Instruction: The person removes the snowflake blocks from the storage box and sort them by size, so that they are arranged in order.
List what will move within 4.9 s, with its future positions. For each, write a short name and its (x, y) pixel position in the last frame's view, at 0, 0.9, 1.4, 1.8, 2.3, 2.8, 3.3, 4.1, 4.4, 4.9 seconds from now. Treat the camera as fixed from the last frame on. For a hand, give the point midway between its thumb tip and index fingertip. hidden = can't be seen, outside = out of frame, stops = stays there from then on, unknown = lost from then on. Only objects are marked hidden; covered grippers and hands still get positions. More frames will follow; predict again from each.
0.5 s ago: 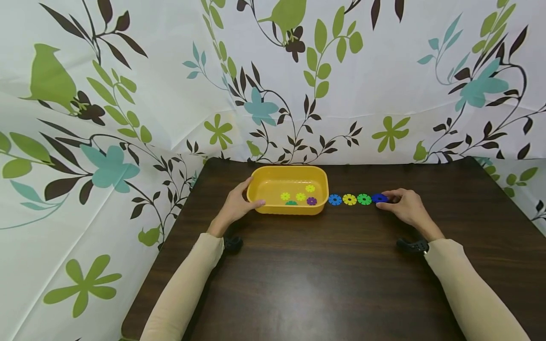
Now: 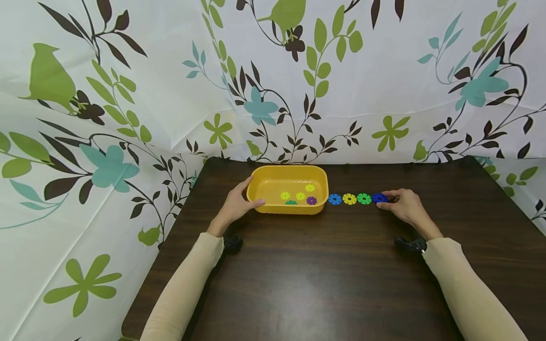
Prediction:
right hand: (382, 200) (373, 187) (342, 181) (312, 187) (291, 202) (289, 205) (288, 205) (294, 206) (293, 205) (290, 199)

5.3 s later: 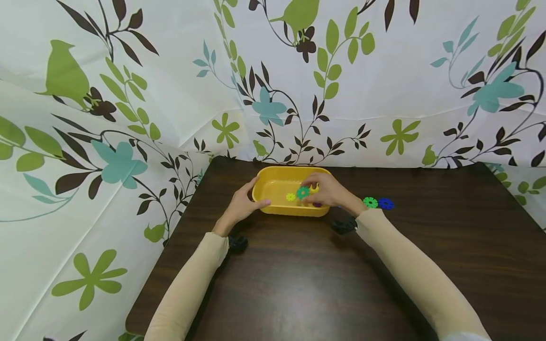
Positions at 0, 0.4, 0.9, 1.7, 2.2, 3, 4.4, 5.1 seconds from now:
teal snowflake block: (303, 192) (317, 190) (347, 190) (382, 199) (393, 203) (402, 203) stops
right hand: (300, 196) (315, 193) (345, 193) (381, 201) (393, 205) (404, 204) (405, 205) (378, 186)

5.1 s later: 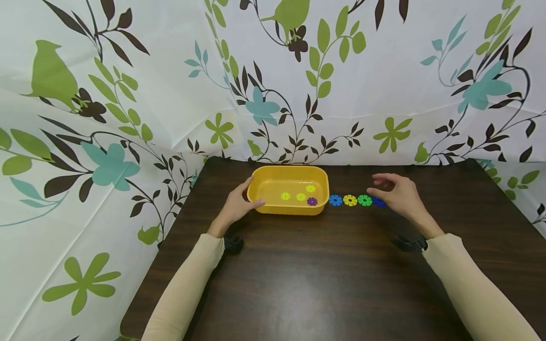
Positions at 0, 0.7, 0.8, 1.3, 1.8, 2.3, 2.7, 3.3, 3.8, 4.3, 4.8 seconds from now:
small yellow snowflake block: (286, 196) (286, 196) (286, 196) (286, 196) (286, 196) (285, 196) (284, 195) (290, 191) (302, 187) (324, 186) (351, 191)
right hand: (371, 184) (308, 184) (302, 184) (286, 192) (284, 201) (285, 200) (285, 200) (286, 193) (299, 189) (323, 188) (351, 193)

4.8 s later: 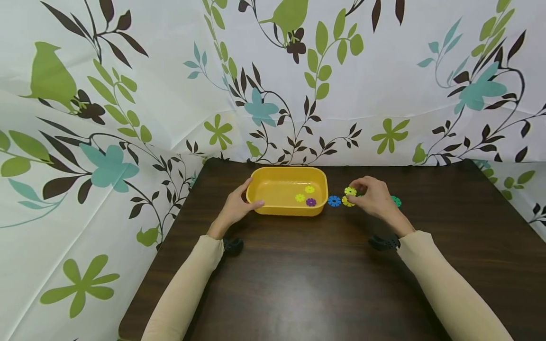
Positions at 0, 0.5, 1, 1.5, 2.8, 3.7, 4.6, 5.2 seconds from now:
small yellow snowflake block: (350, 191) (374, 194) (396, 197) (408, 199) stops
right hand: (350, 194) (374, 196) (396, 198) (410, 201) (406, 190) (323, 186) (310, 201) (307, 199)

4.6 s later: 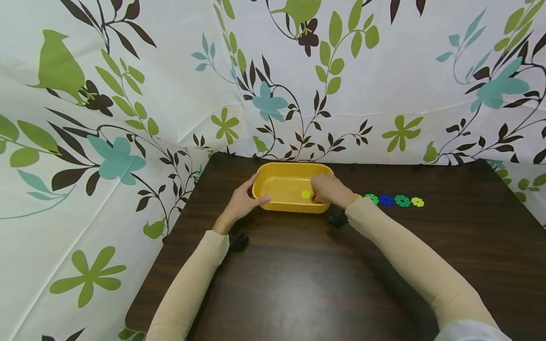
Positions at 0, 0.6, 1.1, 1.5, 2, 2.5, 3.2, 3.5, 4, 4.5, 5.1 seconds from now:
purple snowflake block: hidden hidden hidden (316, 187) (327, 185) (346, 187) (390, 192) (412, 194) (434, 197) stops
right hand: (317, 198) (314, 197) (313, 197) (313, 193) (324, 188) (344, 190) (390, 194) (411, 196) (435, 197) stops

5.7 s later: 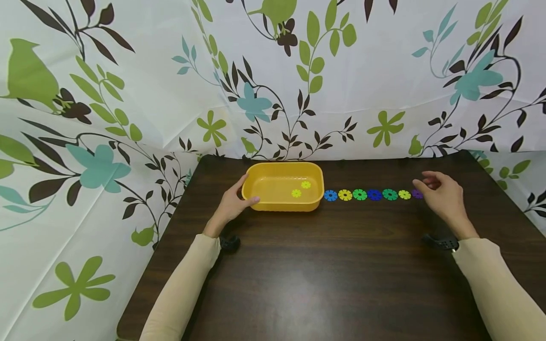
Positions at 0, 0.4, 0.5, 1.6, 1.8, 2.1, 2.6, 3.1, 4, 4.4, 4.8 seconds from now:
right hand: (422, 178) (400, 171) (389, 172) (296, 185) (294, 193) (294, 200) (296, 197) (291, 197) (291, 197) (288, 194) (292, 188)

